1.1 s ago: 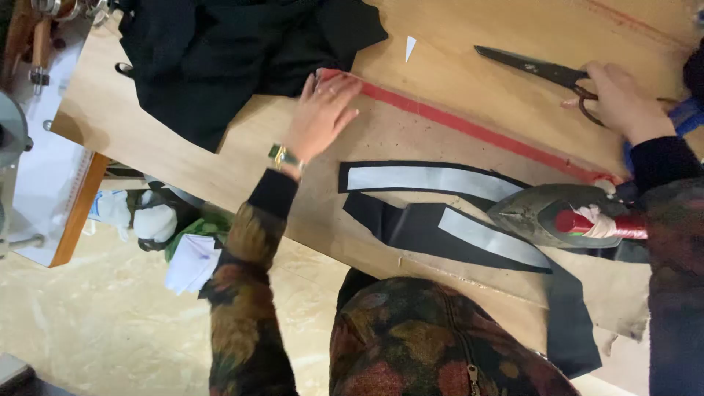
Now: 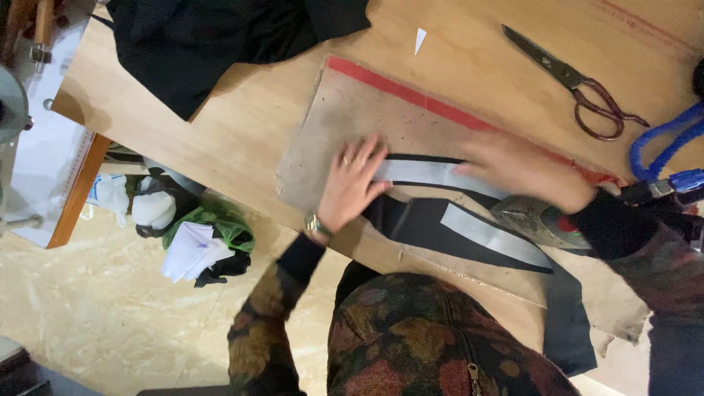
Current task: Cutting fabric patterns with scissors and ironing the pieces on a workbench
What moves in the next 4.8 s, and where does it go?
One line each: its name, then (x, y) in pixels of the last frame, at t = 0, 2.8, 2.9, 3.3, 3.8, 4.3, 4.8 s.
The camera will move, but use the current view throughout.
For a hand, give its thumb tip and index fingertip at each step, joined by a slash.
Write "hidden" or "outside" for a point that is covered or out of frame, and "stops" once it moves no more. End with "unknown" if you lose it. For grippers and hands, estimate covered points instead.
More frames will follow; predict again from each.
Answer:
steam iron with red handle: (550, 223) (550, 223) (550, 223) (550, 223) (550, 223) (563, 217) (460, 175)
wide black fabric piece with white strip: (479, 234) (471, 101) (471, 101) (477, 99) (479, 100) (503, 99) (503, 99)
left hand: (391, 182)/(387, 147) (346, 123)/(332, 81) (343, 122)/(334, 82) (350, 124)/(337, 99) (341, 120)/(327, 103) (304, 132)/(303, 120) (287, 148)/(288, 144)

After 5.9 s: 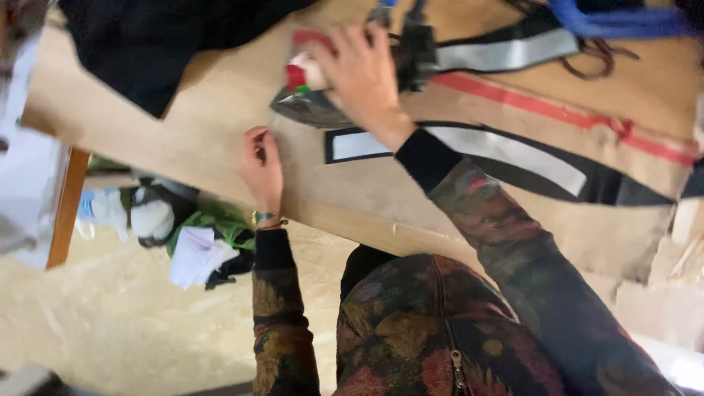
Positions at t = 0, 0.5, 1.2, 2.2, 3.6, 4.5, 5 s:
large tailor scissors: (583, 57) (583, 57) (580, 55) (690, 304) (567, 254) (648, 237) (667, 216)
left hand: (267, 136)/(267, 131) (302, 141)/(293, 136) (569, 227)/(557, 185) (550, 243)/(572, 212) (549, 234)/(576, 205) (576, 249)/(576, 207) (588, 242)/(581, 203)
right hand: (329, 94)/(312, 46) (583, 206)/(628, 187) (601, 74)/(616, 52) (665, 322)/(654, 285) (579, 261)/(547, 268) (682, 252)/(639, 237) outside/(647, 217)

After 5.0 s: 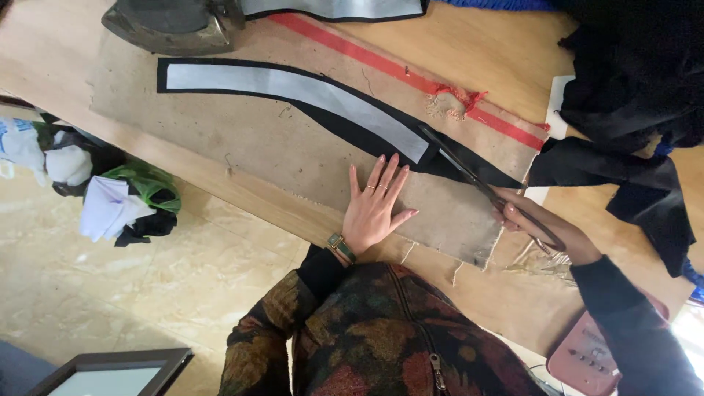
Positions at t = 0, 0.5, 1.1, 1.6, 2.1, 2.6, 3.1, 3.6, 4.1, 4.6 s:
large tailor scissors: (484, 188) (489, 187) (477, 177) (470, 172) (464, 164) (464, 163) (498, 180) (505, 223) (498, 234) (482, 215)
left hand: (418, 211)/(407, 167) (418, 211)/(408, 166) (417, 211)/(408, 167) (418, 211)/(408, 166) (417, 212)/(407, 166) (414, 212)/(412, 173) (415, 179)/(419, 169) (403, 167)/(413, 168) (394, 176)/(400, 163) (414, 202)/(406, 176)
right hand: (507, 210)/(473, 190) (499, 202)/(478, 184) (485, 191)/(466, 176) (486, 189)/(464, 174) (473, 178)/(455, 163) (474, 178)/(455, 165) (523, 210)/(488, 198) (527, 241)/(518, 263) (529, 254)/(508, 269) (503, 232)/(471, 232)

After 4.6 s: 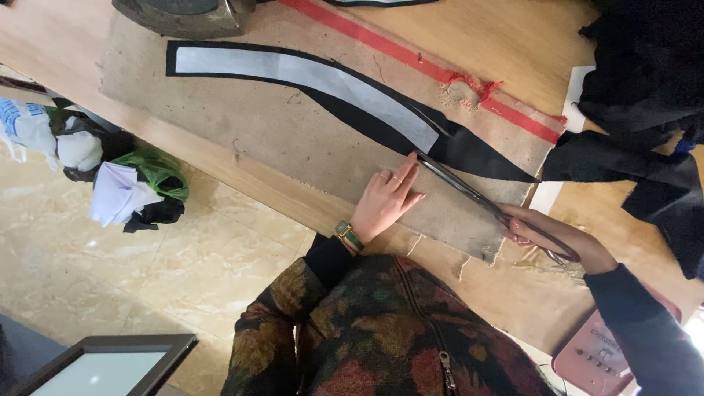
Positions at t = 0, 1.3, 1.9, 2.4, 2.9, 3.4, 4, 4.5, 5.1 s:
large tailor scissors: (493, 208) (493, 208) (486, 203) (469, 187) (455, 172) (449, 159) (435, 145) (422, 131) (403, 117)
right hand: (514, 225)/(480, 225) (510, 223)/(493, 234) (497, 217)/(474, 213) (485, 202)/(458, 192) (467, 182)/(449, 175) (461, 169)/(444, 160) (445, 152)/(430, 151) (429, 139)/(413, 138) (412, 128)/(410, 141)

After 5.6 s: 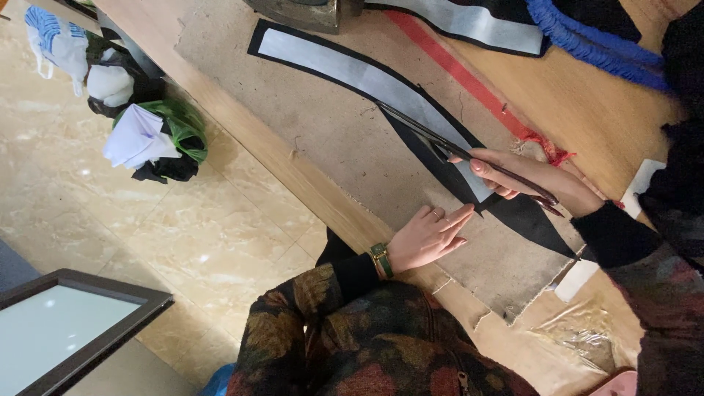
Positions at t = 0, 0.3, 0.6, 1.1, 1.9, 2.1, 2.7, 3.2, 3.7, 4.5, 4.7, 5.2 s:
large tailor scissors: (461, 153) (458, 150) (465, 176) (554, 249) (539, 288) (534, 288) (540, 295) (539, 286) (514, 191) (507, 186) stops
left hand: (463, 240)/(469, 213) (462, 241)/(468, 214) (464, 247)/(474, 228) (470, 193)/(488, 183) (472, 210)/(490, 188) (474, 261)/(496, 219) (486, 200)/(498, 192) (481, 201)/(488, 194) (488, 206)/(491, 203) stops
right hand: (473, 163)/(458, 162) (462, 153)/(473, 170) (478, 192)/(462, 171) (577, 275)/(530, 242) (568, 304)/(521, 301) (565, 304)/(522, 303) (582, 311)/(532, 332) (564, 318)/(515, 282) (530, 204)/(510, 221) (520, 195)/(495, 204) (520, 196)/(501, 208) (518, 192)/(503, 206)

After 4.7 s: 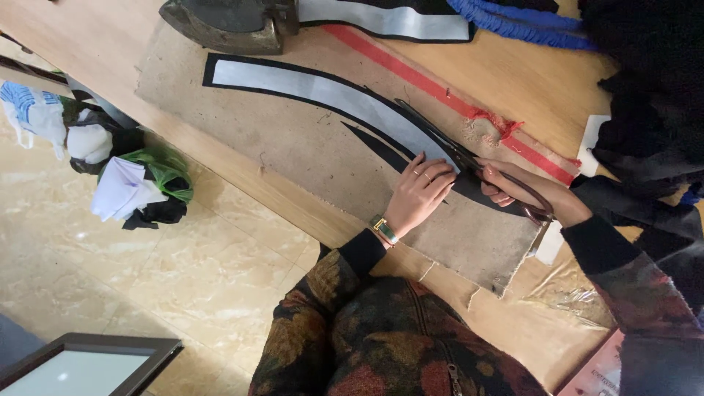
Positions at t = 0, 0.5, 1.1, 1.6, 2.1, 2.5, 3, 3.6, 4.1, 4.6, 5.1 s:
large tailor scissors: (473, 161) (471, 158) (463, 151) (456, 145) (454, 142) (444, 129) (446, 130) (551, 247) (554, 264) stops
curved black fabric piece with white strip: (352, 100) (348, 100) (341, 99) (336, 98) (331, 98) (327, 95) (325, 95) (347, 131) stops
thin black fabric scrap: (385, 151) (385, 151) (385, 151) (385, 151) (385, 151) (385, 151) (385, 151) (385, 151) (385, 151) (389, 160) (388, 69)
tapered black fabric scrap: hidden hidden hidden hidden hidden hidden hidden (492, 187) (509, 201) (454, 189) (423, 144)
left hand: (455, 181)/(456, 176) (455, 180)/(456, 176) (455, 181)/(458, 175) (455, 180)/(458, 176) (455, 181)/(456, 178) (453, 181)/(458, 178) (453, 180)/(456, 178) (436, 135)/(434, 118) (477, 228)/(472, 224) (397, 172)/(394, 170) (371, 77)/(369, 74)
right hand: (485, 167)/(471, 184) (482, 164)/(473, 181) (470, 160)/(459, 169) (463, 151)/(453, 163) (464, 151)/(461, 167) (447, 137)/(450, 149) (447, 136)/(436, 138) (534, 267)/(556, 249) (535, 294)/(566, 273) (533, 289)/(557, 272) (534, 287)/(563, 267)

